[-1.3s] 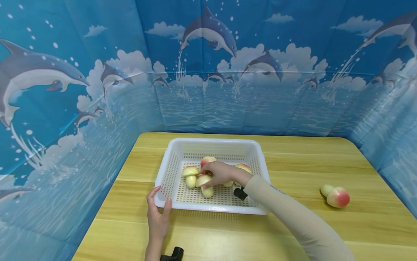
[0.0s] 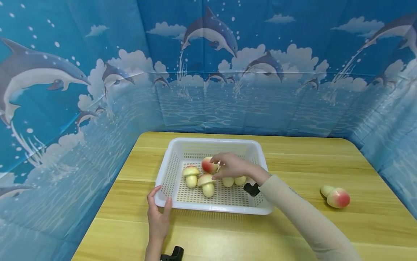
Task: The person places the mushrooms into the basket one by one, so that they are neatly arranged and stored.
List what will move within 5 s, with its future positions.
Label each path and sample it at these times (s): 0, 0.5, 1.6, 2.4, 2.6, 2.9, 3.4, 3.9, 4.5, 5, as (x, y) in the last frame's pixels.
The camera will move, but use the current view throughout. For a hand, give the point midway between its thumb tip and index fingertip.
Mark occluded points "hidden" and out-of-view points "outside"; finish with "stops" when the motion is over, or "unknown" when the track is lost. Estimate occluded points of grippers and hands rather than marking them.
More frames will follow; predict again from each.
right hand: (218, 170) (237, 158) (287, 158) (321, 166) (328, 170) (334, 177) (345, 189) (346, 195) (343, 194) (339, 193)

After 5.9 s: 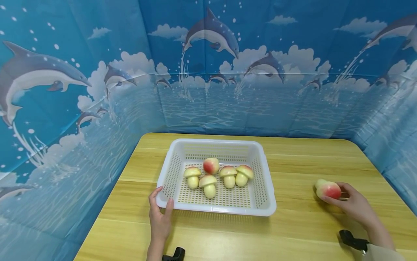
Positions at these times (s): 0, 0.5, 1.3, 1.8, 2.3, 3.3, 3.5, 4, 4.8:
yellow toy mushroom with red-tipped cap: (328, 190) (320, 182) (303, 169) (295, 163) (289, 158) (273, 152) (268, 152) (257, 154) (243, 163)
right hand: (334, 191) (326, 183) (309, 171) (301, 165) (295, 160) (277, 156) (272, 156) (261, 158) (248, 166)

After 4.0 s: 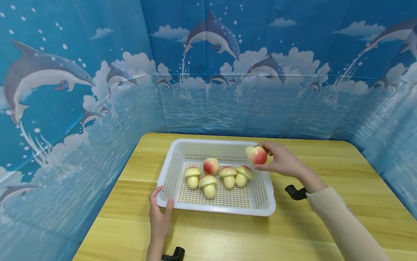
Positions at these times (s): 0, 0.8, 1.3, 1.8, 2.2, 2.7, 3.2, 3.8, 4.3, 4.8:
yellow toy mushroom with red-tipped cap: (257, 155) (243, 163) (235, 170) (227, 173) (223, 173) (219, 171) (215, 170) (213, 171) (212, 174) (213, 175)
right hand: (261, 159) (248, 167) (240, 173) (232, 175) (228, 175) (225, 174) (221, 173) (219, 174) (218, 176) (218, 178)

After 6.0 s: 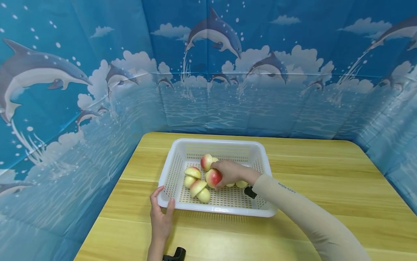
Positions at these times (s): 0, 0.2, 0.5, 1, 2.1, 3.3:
right hand: (219, 180) (219, 180) (219, 181) (220, 181) (219, 180) (227, 169)

